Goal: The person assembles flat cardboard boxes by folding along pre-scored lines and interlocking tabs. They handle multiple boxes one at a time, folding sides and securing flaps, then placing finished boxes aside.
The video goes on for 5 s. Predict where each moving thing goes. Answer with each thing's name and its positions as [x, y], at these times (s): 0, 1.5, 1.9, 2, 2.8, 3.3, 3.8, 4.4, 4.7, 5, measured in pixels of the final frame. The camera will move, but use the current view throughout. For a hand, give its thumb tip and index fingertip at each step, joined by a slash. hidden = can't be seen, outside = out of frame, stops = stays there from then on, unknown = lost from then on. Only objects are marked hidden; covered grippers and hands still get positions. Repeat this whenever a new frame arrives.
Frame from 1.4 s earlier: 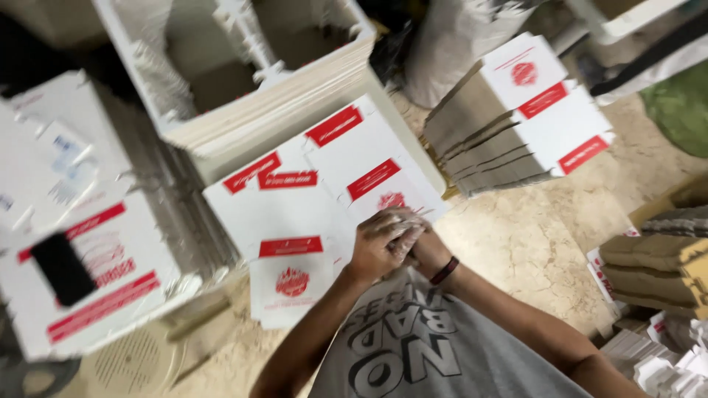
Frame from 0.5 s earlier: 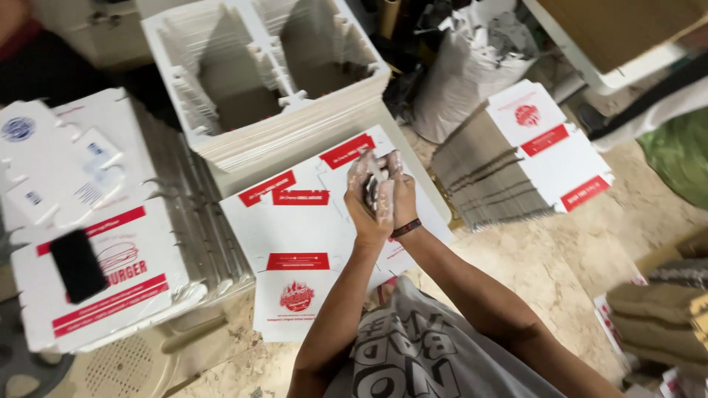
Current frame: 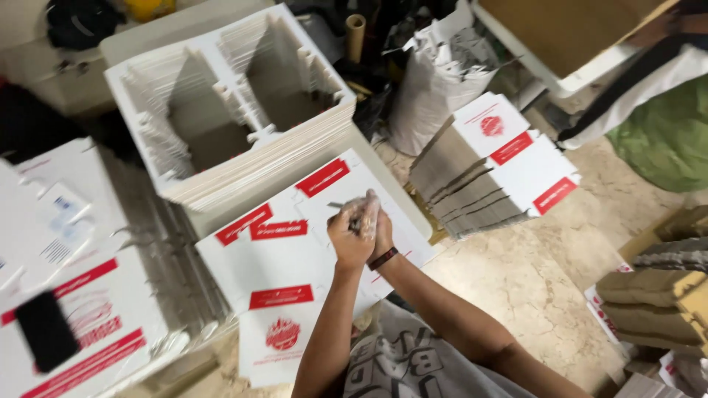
bunch of white cardboard scraps: [360, 219] [478, 65] [478, 29] [478, 29] hidden hidden hidden hidden hidden hidden
white and red die-cut box blank: [280, 298] [280, 298] [280, 298] [280, 298] [280, 298] [258, 311] [345, 247] [382, 234] [390, 197] [364, 222]
white and red die-cut box blank: [352, 227] [352, 227] [352, 227] [352, 227] [352, 227] [373, 226] [392, 221] [386, 229] [393, 198] [367, 223]
right hand: [377, 196]/[362, 204] [502, 46]/[488, 61] [504, 49]/[489, 64] [502, 60]/[490, 68] [375, 233]/[371, 199] [391, 230]/[401, 213] [411, 231]/[413, 220] [415, 230]/[413, 219] [419, 223]/[419, 212] [407, 230]/[406, 219]

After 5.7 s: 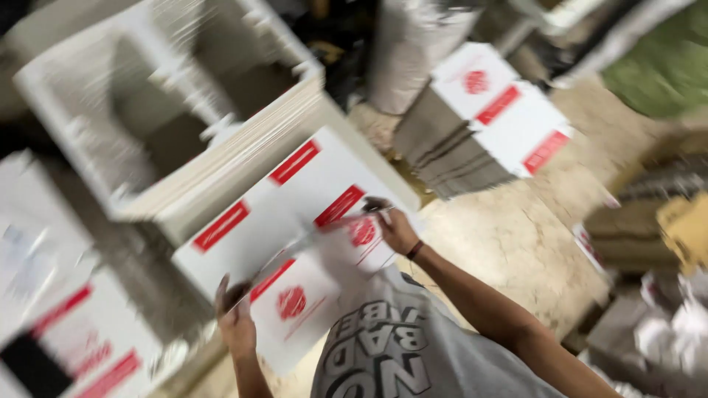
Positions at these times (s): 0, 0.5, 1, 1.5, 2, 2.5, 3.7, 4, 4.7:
white and red die-cut box blank: [315, 282] [458, 140] [503, 102] [497, 105] stops
white and red die-cut box blank: [343, 254] [462, 137] [509, 99] hidden hidden hidden hidden hidden hidden
batch of white and red two-box cardboard sheets: [301, 232] [301, 232] [301, 232] [301, 232] [297, 250] [317, 237] [309, 232] [312, 231] [315, 229]
left hand: [245, 293]/[235, 279] [396, 99]/[393, 82] [461, 93]/[461, 45] [429, 101]/[440, 47] [255, 329]/[246, 327] [259, 316]/[246, 324] [265, 306]/[250, 318] [260, 313]/[245, 320] [257, 318]/[253, 328]
right hand: [378, 211]/[367, 202] [530, 175]/[537, 167] [560, 133]/[577, 135] [581, 124]/[595, 119] [396, 212]/[397, 202] [405, 221]/[409, 216] [407, 212]/[411, 213] [406, 213]/[413, 210] [405, 215]/[409, 213]

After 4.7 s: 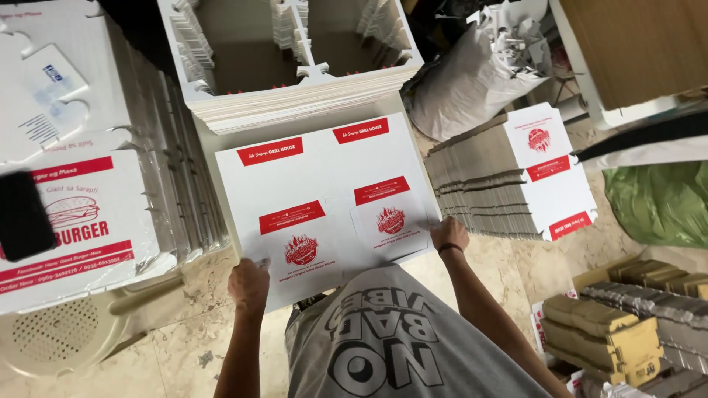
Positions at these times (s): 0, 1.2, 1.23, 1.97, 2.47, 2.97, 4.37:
batch of white and red two-box cardboard sheets: [335, 206] [341, 204] [341, 203] [337, 209] [345, 241] [365, 176] [336, 225]
left hand: [267, 263]/[257, 272] [265, 263]/[250, 261] [265, 263]/[249, 261] [263, 278]/[241, 273] [284, 330]/[287, 328] [151, 213]/[186, 219] [409, 261]/[421, 224]
right hand: [439, 228]/[440, 228] [448, 219]/[455, 205] [450, 220]/[457, 202] [430, 247]/[425, 247] [448, 256]/[443, 253] [546, 113]/[515, 104] [430, 266]/[425, 280]

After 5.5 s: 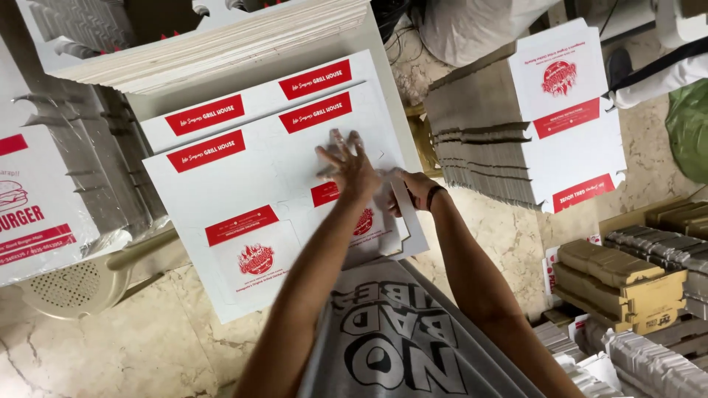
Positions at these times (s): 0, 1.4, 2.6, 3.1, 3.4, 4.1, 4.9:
left hand: [369, 178]/[357, 133] [363, 171]/[372, 133] [286, 258]/[276, 225] [325, 235]/[331, 188] [273, 277]/[268, 231] [270, 275]/[269, 234] [255, 279]/[262, 230]
right hand: [393, 169]/[391, 192] [382, 151]/[384, 167] [331, 263]/[322, 268] [327, 263]/[325, 257] [304, 270]/[312, 279] [265, 293]/[275, 300] [237, 298]/[231, 311]

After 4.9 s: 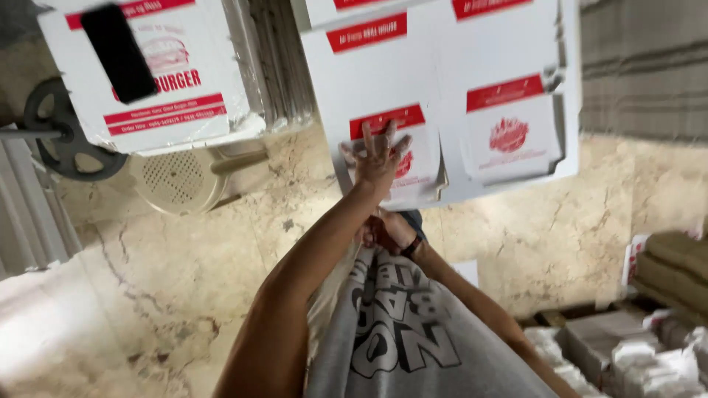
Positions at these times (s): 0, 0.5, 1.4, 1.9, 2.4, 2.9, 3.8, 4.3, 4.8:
batch of white and red two-box cardboard sheets: [445, 105] [438, 110] [453, 96] [442, 104] [430, 97] [438, 95] [446, 71] [440, 97] [440, 108]
left hand: [385, 190]/[404, 137] [339, 179]/[326, 175] [343, 157]/[342, 161] [327, 145]/[342, 153] [323, 142]/[335, 148] [334, 132]/[353, 139] [367, 119]/[372, 106] [355, 173]/[368, 177] [343, 196]/[336, 189]
right hand: [369, 204]/[358, 218] [369, 226]/[373, 236] [359, 170]/[379, 185] [334, 139]/[364, 155] [337, 130]/[358, 149] [336, 129]/[361, 147] [385, 87]/[345, 81] [448, 138]/[474, 158] [451, 152]/[463, 170]

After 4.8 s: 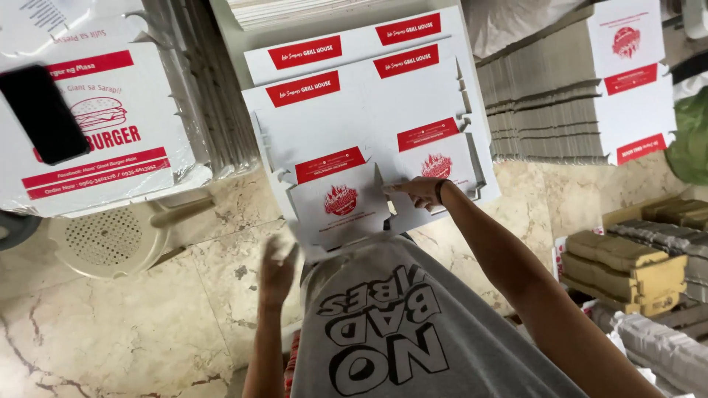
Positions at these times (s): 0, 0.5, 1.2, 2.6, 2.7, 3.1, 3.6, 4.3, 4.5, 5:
batch of white and red two-box cardboard sheets: [376, 147] [385, 142] [385, 136] [383, 143] [385, 143] [389, 141] [387, 137] [388, 136] [391, 134] [395, 128]
left hand: [295, 236]/[288, 230] [363, 158]/[338, 124] [357, 157]/[335, 122] [397, 159]/[387, 182] [394, 164]/[391, 186] [382, 156]/[405, 168] [389, 144]/[409, 156] [384, 142]/[404, 155] [387, 135]/[406, 150] [426, 104]/[436, 121]
right hand: [390, 185]/[403, 199] [385, 158]/[376, 180] [394, 150]/[389, 172] [421, 192]/[429, 200] [416, 155]/[425, 172] [403, 145]/[421, 157] [399, 144]/[418, 154] [401, 144]/[415, 151] [398, 133]/[411, 147] [394, 132]/[391, 126]

